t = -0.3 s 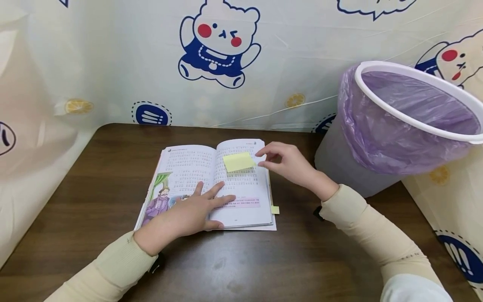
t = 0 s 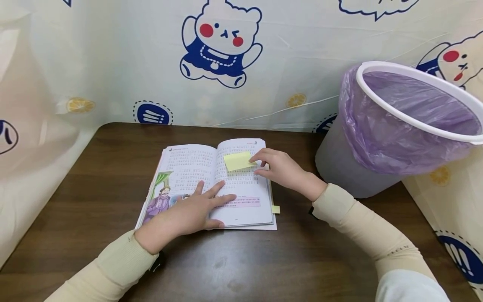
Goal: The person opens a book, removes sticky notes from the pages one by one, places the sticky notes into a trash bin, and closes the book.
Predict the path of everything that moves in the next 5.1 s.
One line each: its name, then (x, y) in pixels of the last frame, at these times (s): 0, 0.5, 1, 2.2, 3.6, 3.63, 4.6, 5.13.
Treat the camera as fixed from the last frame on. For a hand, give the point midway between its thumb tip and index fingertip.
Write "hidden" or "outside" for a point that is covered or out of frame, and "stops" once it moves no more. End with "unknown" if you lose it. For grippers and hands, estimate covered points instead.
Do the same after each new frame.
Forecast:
square yellow sticky note: (239, 161) (238, 159) (239, 157) (250, 152) (279, 143) (280, 143) (313, 124) (329, 118)
right hand: (246, 169) (244, 166) (247, 165) (258, 158) (289, 151) (290, 151) (322, 136) (340, 131)

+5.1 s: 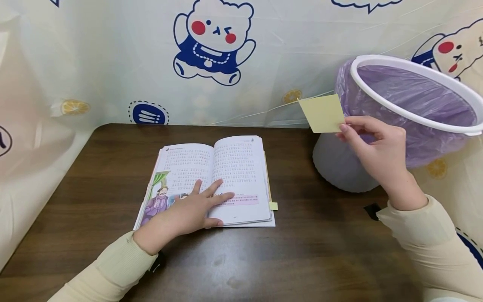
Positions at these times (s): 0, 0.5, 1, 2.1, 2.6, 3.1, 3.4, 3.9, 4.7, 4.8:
square yellow sticky note: (323, 113) (356, 104) (390, 94) hidden hidden hidden hidden hidden hidden hidden
right hand: (335, 126) (371, 117) (402, 109) unknown

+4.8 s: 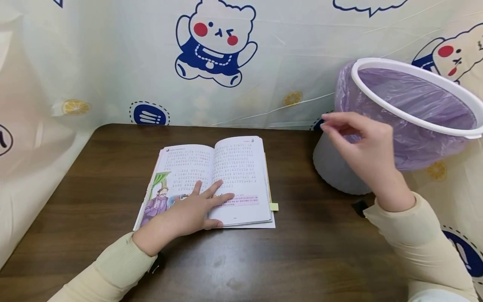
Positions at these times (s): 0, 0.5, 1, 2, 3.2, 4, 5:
narrow yellow sticky strip: (274, 207) (274, 207) (274, 207) (274, 205) (252, 198) (251, 198) (256, 200)
right hand: (318, 123) (275, 161) (266, 197) (267, 206) (259, 202) (257, 202) (261, 203)

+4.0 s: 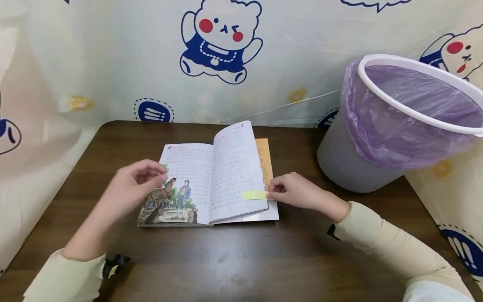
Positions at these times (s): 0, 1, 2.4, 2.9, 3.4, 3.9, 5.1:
narrow yellow sticky strip: (255, 195) (260, 197) (264, 201) (268, 194) (273, 186) (280, 171) (327, 122)
left hand: (158, 176) (218, 209) (219, 211) unknown
right hand: (261, 200) (265, 201) (271, 203) (276, 196) (280, 186) (287, 171) (340, 127)

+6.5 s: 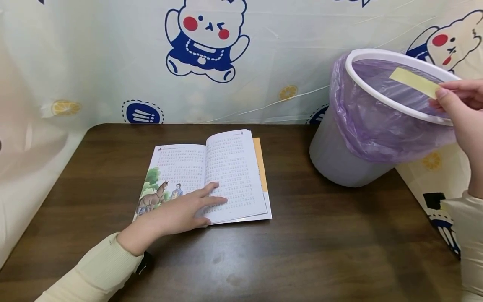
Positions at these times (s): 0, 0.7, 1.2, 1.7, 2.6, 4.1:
left hand: (211, 212) (211, 212) (208, 210) (195, 205) (131, 168) (179, 175)
right hand: (433, 86) (430, 92) (435, 85) (379, 108) (249, 184) (229, 177)

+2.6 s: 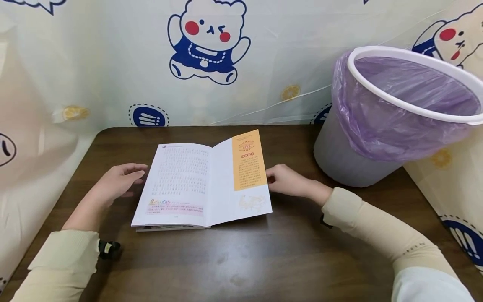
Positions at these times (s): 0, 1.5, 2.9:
paperback book: (208, 183) (213, 181) (288, 163)
left hand: (137, 169) (184, 177) (201, 181)
right hand: (253, 184) (233, 178) (281, 134)

